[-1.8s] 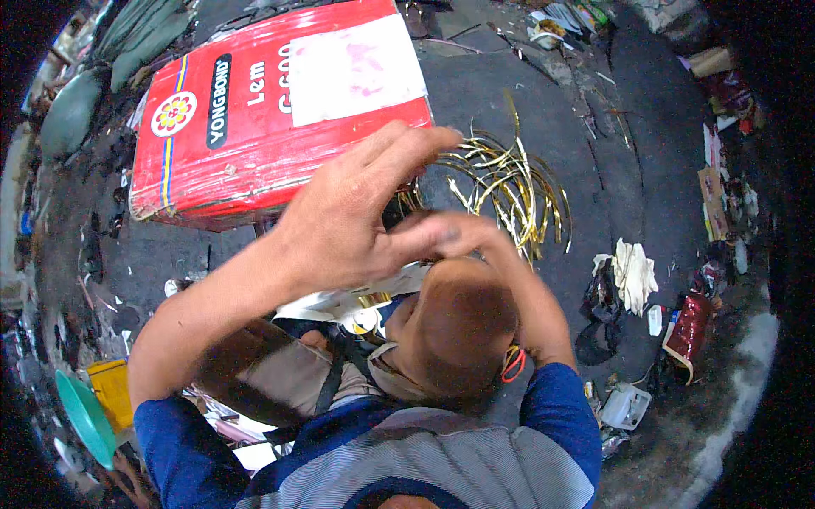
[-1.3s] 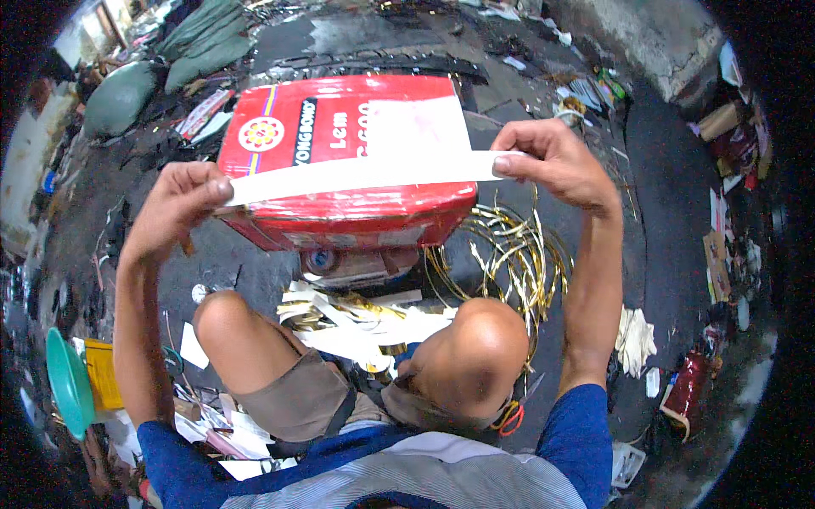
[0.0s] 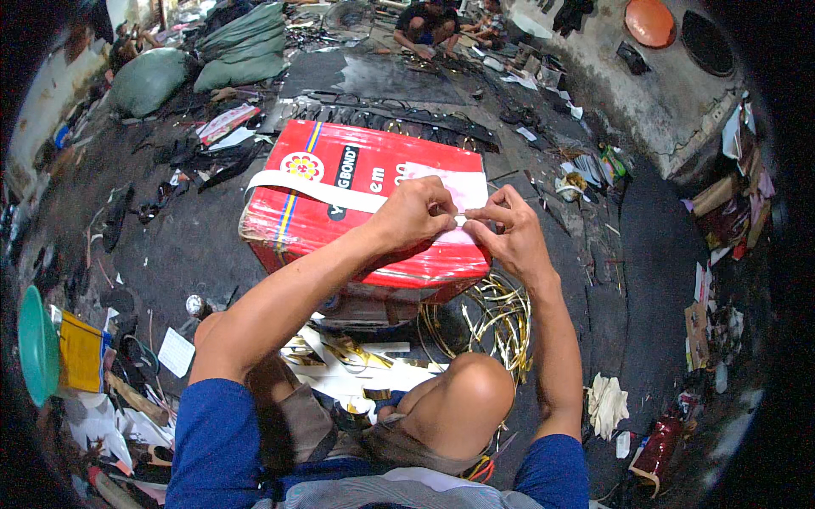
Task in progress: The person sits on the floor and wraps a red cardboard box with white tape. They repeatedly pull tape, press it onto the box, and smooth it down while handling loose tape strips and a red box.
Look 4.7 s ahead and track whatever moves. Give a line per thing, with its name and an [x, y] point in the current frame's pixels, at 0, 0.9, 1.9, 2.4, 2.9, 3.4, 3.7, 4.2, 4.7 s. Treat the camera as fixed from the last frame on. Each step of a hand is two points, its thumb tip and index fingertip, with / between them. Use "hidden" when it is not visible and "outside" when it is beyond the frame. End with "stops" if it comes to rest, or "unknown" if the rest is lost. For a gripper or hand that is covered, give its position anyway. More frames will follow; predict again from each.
white-backed gold strip: [341, 199] [348, 203] [354, 216] [360, 215] [447, 252] [445, 275] [447, 286] [444, 333] hidden
left hand: [453, 222]/[449, 211] [462, 215]/[460, 209] [475, 220]/[471, 221] [474, 221]/[470, 220] [474, 220]/[470, 220] [471, 222]/[469, 222] [468, 223]/[470, 222] [483, 259]/[496, 217] [482, 265]/[496, 236]
right hand: [470, 226]/[473, 215] [487, 209]/[487, 225] [486, 198]/[476, 207] [450, 244]/[447, 250] [433, 285]/[432, 289] [432, 311]/[431, 313] [430, 318]/[429, 319] [459, 332]/[464, 339] [412, 355]/[421, 361]

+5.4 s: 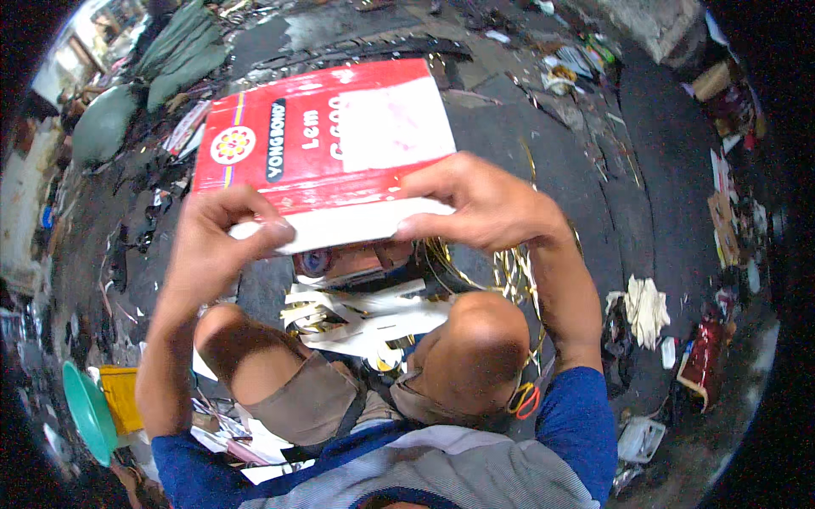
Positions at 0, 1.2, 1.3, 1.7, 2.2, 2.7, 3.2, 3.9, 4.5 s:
white-backed gold strip: [346, 225] [168, 160] [173, 165] [179, 177] [202, 148] [249, 124] [269, 122] [339, 142] [457, 194]
left hand: [286, 233]/[275, 231] [419, 145]/[410, 138] [418, 145]/[411, 138] [417, 134]/[413, 130] [415, 131]/[412, 129] [448, 130]/[441, 129] [442, 127]/[436, 128] [441, 128]/[435, 131] [438, 132]/[431, 133]
right hand: [401, 236]/[397, 224] [434, 145]/[432, 132] [434, 147]/[432, 132] [437, 136]/[436, 123] [439, 118]/[453, 116] [462, 122]/[466, 138] [448, 89]/[457, 106] [438, 180]/[435, 187] [432, 227]/[432, 232]

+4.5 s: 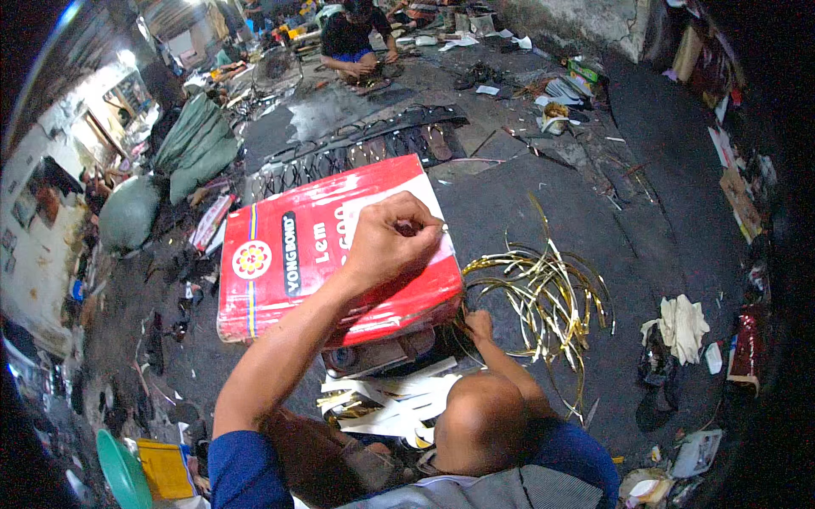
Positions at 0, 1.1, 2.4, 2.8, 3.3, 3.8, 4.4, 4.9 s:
white-backed gold strip: [461, 286] [443, 330] hidden hidden hidden hidden hidden hidden
white-backed gold strip: hidden hidden [391, 407] [340, 386] [305, 263] [302, 276] [304, 271] [309, 270]
left hand: [436, 228]/[430, 230] [453, 280]/[456, 226] [363, 417]/[353, 402] [317, 380]/[313, 379] [219, 283]/[212, 276] [419, 238]/[411, 224] [425, 243]/[419, 232] [418, 232]/[415, 231]
right hand: [458, 303]/[458, 308] [549, 316]/[555, 327] [412, 396]/[428, 383] [352, 386]/[337, 330] [403, 242]/[410, 239] [429, 237]/[430, 221] [442, 240]/[438, 225] [438, 227]/[443, 216]

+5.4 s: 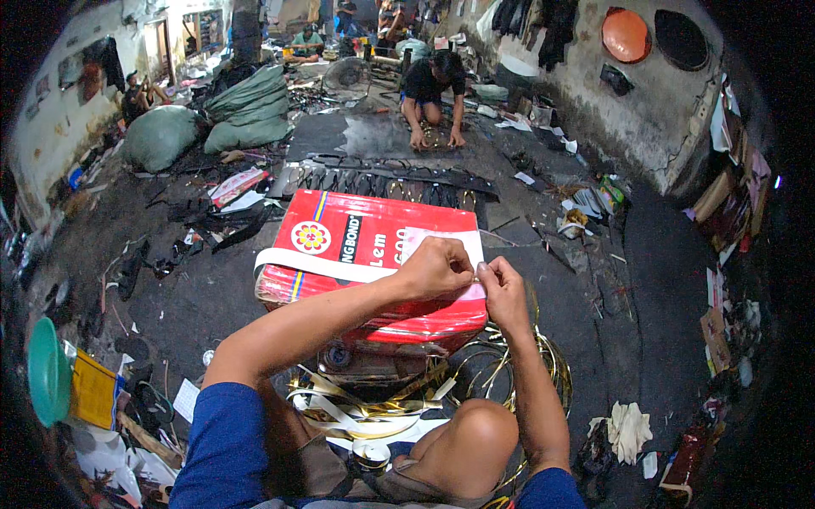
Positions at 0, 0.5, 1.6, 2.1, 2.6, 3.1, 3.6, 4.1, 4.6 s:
white-backed gold strip: [352, 272] [350, 276] [362, 280] [447, 321] [453, 331] [465, 342] [464, 344] [467, 371] hidden
left hand: [467, 275]/[464, 271] [480, 278]/[476, 275] [473, 278]/[468, 277] [465, 276]/[463, 276] [471, 290]/[485, 285] [460, 292]/[473, 284] [461, 291]/[474, 284] [484, 318]/[499, 277] [482, 327]/[487, 270]
right hand: [480, 264]/[486, 278] [506, 266]/[493, 281] [458, 311]/[455, 317] [433, 360]/[438, 362] [448, 375]/[450, 375] [456, 372]/[459, 376] [459, 374]/[464, 377] [525, 376]/[531, 382] [545, 395]/[552, 398]

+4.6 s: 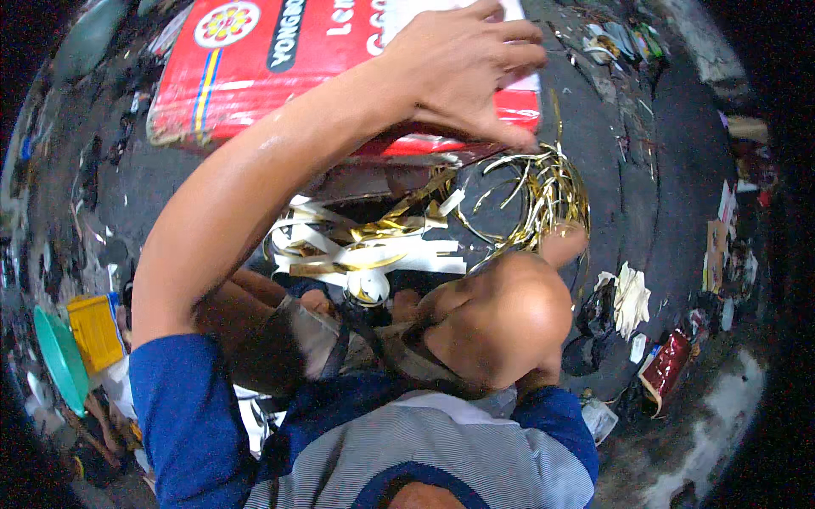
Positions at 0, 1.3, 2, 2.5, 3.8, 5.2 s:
white-backed gold strip: hidden [298, 51] [284, 45] [285, 44] [294, 58] [450, 117]
left hand: [513, 130]/[519, 46] [152, 81]/[145, 72] [460, 57]/[457, 41] [471, 65]/[469, 50] [503, 58]/[495, 56] [485, 57]/[481, 55]
right hand: [559, 224]/[566, 229] [475, 56]/[469, 48] [491, 65]/[497, 48] [497, 73]/[495, 54] [517, 61]/[516, 77] [430, 166]/[432, 169]

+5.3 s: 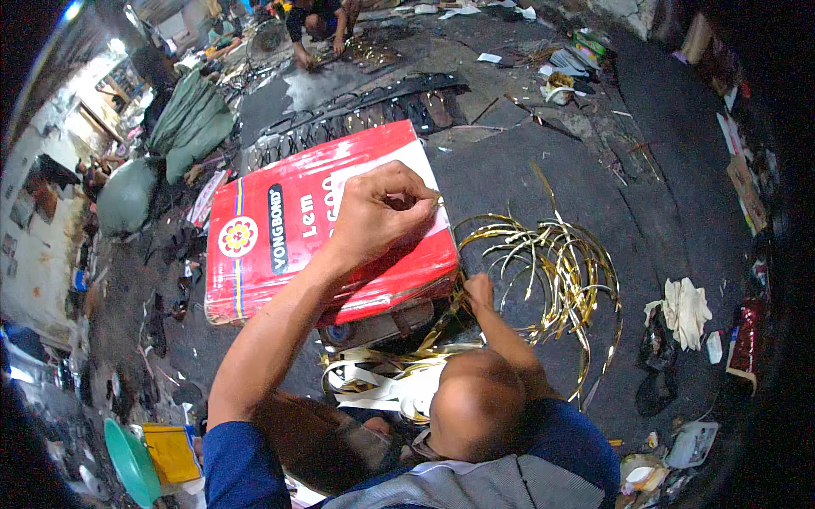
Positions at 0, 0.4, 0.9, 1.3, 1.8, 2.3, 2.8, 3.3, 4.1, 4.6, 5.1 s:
white-backed gold strip: [453, 242] [448, 250] [450, 253] [506, 257] hidden hidden hidden hidden hidden hidden hidden
white-backed gold strip: hidden hidden hidden hidden hidden hidden [454, 317] [285, 239] [292, 240] stops
left hand: [429, 204]/[425, 205] [420, 207]/[431, 198] [416, 216]/[430, 200] [435, 247]/[446, 198] [449, 262]/[450, 172] [440, 257]/[445, 210] [451, 376]/[439, 279] [190, 279]/[190, 278] [410, 214]/[406, 206] [411, 210]/[405, 206] [406, 205]/[405, 201]
right hand: [464, 285]/[467, 286] [460, 282]/[472, 287] [474, 290]/[478, 293] [524, 276]/[530, 276] [625, 252]/[626, 263] [455, 366]/[456, 356] [484, 324]/[434, 292] [408, 206]/[410, 202] [429, 212]/[428, 200] [432, 211]/[430, 194] [429, 194]/[437, 185]

